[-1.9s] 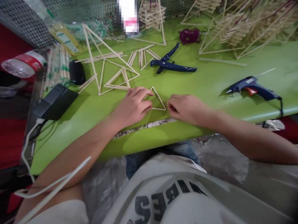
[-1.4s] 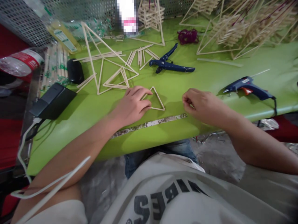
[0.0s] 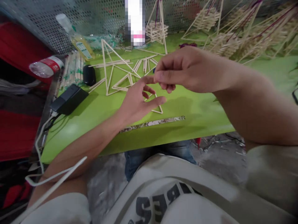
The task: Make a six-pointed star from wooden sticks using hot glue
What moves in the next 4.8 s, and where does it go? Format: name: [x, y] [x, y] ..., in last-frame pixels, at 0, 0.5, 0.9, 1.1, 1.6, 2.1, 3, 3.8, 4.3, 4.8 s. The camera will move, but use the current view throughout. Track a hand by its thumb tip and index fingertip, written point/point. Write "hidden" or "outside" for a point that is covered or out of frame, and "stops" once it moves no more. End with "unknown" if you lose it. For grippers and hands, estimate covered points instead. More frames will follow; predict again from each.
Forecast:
left hand: [164, 98]/[158, 86] [160, 80]/[160, 83] [154, 69]/[154, 74] [153, 70]/[153, 74] [152, 90]/[154, 91] [153, 88]/[157, 89] [159, 90]/[159, 90] [161, 89]/[157, 89] [157, 88]/[155, 86] [163, 54]/[160, 61]

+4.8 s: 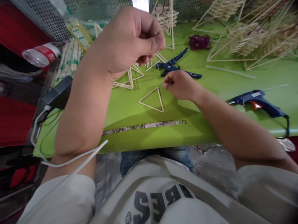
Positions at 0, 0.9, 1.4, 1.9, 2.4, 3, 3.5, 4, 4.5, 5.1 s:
small wooden stick triangle: [153, 100] [153, 100] [153, 100] [153, 100] [153, 100] [153, 100] [153, 100] [149, 110] stops
left hand: [166, 47]/[162, 55] [184, 133]/[215, 123] [186, 92]/[201, 74] [142, 73]/[139, 69] [143, 94]/[147, 94] [138, 92]/[143, 90] [140, 92]/[145, 89] [147, 101]/[144, 102] [148, 101]/[146, 104] [148, 101]/[146, 104]
right hand: [163, 87]/[165, 87] [209, 127]/[197, 125] unknown

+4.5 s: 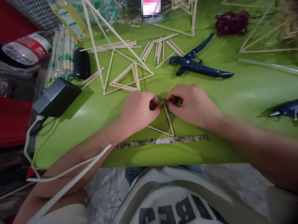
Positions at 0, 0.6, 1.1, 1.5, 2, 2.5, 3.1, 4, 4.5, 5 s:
small wooden stick triangle: [160, 121] [160, 121] [159, 121] [160, 121] [160, 121] [160, 121] [157, 115] [151, 109] stops
left hand: [158, 107]/[155, 111] [158, 107]/[156, 111] [158, 108]/[157, 112] [158, 107]/[156, 111] [158, 107]/[156, 111] [159, 110]/[155, 111] [156, 123]/[157, 127] [155, 118]/[156, 122] [127, 87]/[133, 91] [131, 91]/[137, 92]
right hand: [171, 103]/[170, 107] [179, 96]/[179, 100] [171, 102]/[168, 106] [170, 103]/[169, 105] [181, 87]/[185, 93] [178, 129]/[181, 134] [180, 124]/[181, 129] [173, 118]/[175, 120] [164, 124]/[163, 123] [164, 120]/[167, 124]

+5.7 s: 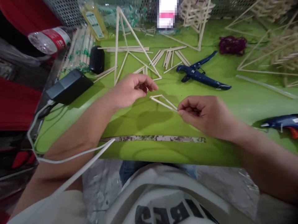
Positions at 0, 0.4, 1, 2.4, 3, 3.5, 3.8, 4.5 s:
small wooden stick triangle: [163, 102] [169, 98] [168, 95] [181, 94] [178, 110] [172, 95] [174, 94] [178, 93]
left hand: [147, 95]/[156, 90] [160, 97]/[158, 98] [163, 93]/[160, 96] [151, 67]/[163, 83] [167, 94]/[168, 103] [159, 77]/[159, 90] [161, 78]/[160, 90] [163, 78]/[163, 89]
right hand: [177, 113]/[180, 117] [179, 106]/[187, 108] [173, 105]/[176, 107] [188, 103]/[188, 105] [182, 102]/[183, 101] [184, 102]/[179, 91] [178, 110]/[176, 108] [175, 126]/[179, 119]

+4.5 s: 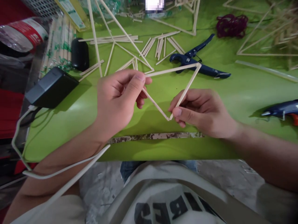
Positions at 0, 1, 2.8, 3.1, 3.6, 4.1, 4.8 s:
small wooden stick triangle: [169, 87] [163, 80] [158, 70] [164, 76] [138, 49] [143, 56] [161, 63]
left hand: [151, 70]/[152, 83] [139, 67]/[143, 80] [132, 66]/[138, 77] [139, 68]/[144, 79] [117, 40]/[118, 61] [121, 47]/[126, 65] [138, 63]/[143, 74]
right hand: [168, 125]/[173, 117] [166, 128]/[165, 103] unknown

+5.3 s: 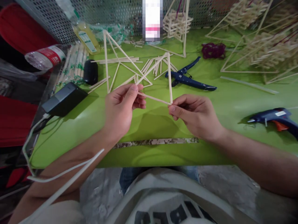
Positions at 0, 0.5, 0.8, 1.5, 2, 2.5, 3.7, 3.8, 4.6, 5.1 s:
small wooden stick triangle: [157, 82] [149, 74] [142, 68] [148, 68] [137, 67] [148, 88] [141, 94] [141, 94] [124, 84] [140, 91]
left hand: [139, 82]/[143, 89] [132, 73]/[135, 82] [125, 68]/[129, 79] [126, 76]/[132, 76] [115, 61]/[116, 63] [129, 73]/[126, 77] [128, 74]/[129, 84] [128, 75]/[129, 85] [106, 64]/[108, 76] [111, 90]/[122, 83]
right hand: [164, 112]/[169, 109] [170, 101]/[173, 102] [172, 98]/[176, 100] [230, 182]/[226, 195] [205, 175]/[215, 185] [165, 63]/[160, 85] [160, 91]/[164, 95] [159, 93]/[163, 97] [143, 86]/[151, 87] [154, 94]/[157, 97]

